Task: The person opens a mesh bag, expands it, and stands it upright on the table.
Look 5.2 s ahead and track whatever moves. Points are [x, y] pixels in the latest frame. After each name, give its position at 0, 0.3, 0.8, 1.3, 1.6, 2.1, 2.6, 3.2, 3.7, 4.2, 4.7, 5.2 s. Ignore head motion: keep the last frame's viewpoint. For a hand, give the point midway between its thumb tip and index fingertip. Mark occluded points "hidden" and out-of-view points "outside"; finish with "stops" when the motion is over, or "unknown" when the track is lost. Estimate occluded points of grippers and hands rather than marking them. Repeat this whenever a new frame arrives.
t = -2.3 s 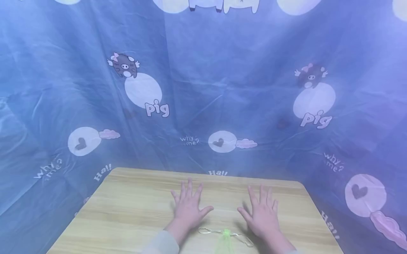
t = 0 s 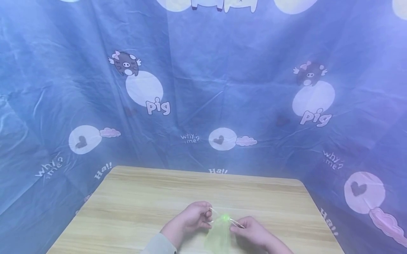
green mesh drawstring bag: [219, 236] [220, 236] [236, 238] [228, 235] [226, 232] [226, 233] [226, 234] [224, 234] [225, 235] [223, 234] [222, 236] [216, 237]
left hand: [215, 212] [216, 213] [229, 223] [227, 223] [226, 219] [226, 220] [226, 221] [230, 214] [228, 214] [224, 212] [225, 215] [225, 216]
right hand: [236, 234] [239, 229] [237, 225] [240, 224] [243, 209] [234, 213] [233, 215] [233, 215] [231, 216] [234, 216] [231, 217] [229, 229]

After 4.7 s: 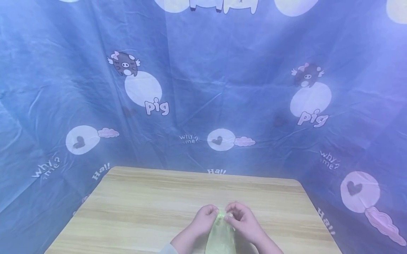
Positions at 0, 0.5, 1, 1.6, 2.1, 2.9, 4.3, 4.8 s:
left hand: [223, 215] [224, 216] [229, 217] [227, 217] [223, 213] [220, 213] [223, 219] [224, 226]
right hand: [230, 217] [228, 229] [229, 227] [232, 224] [234, 222] [236, 223] [240, 238] [233, 229]

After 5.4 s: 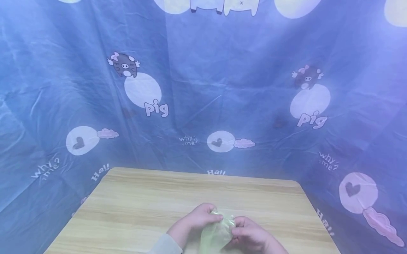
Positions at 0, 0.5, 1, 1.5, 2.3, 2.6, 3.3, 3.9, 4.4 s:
green mesh drawstring bag: [217, 232] [224, 223] [228, 224] [227, 211] [227, 216] [225, 222] [223, 226] [225, 230] [220, 232]
left hand: [223, 222] [222, 210] [227, 222] [224, 217] stops
right hand: [232, 233] [236, 219] [236, 218] [236, 212] [233, 219] [233, 218] [232, 222] [235, 222] [237, 215]

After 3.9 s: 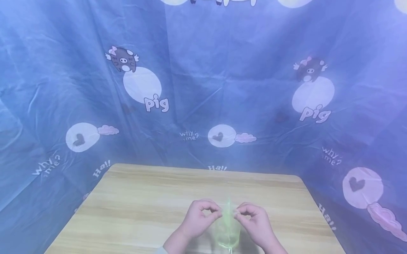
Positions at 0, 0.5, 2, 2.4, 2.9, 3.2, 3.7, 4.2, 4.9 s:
green mesh drawstring bag: [226, 226] [222, 228] [222, 204] [224, 204] [225, 208] [228, 210] [229, 197] [230, 201] [228, 196]

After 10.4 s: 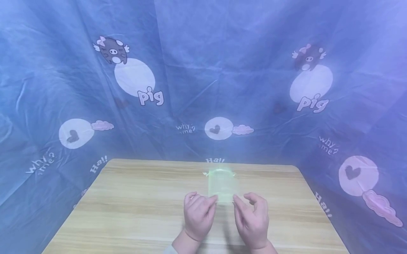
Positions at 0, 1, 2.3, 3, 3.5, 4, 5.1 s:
green mesh drawstring bag: [221, 186] [224, 183] [225, 183] [226, 182] [226, 184] [227, 186] [227, 201]
left hand: [220, 202] [220, 201] [218, 197] [217, 197] [215, 196] [216, 198] [212, 200]
right hand: [241, 203] [243, 200] [241, 199] [244, 200] [242, 203] [242, 199] [247, 179]

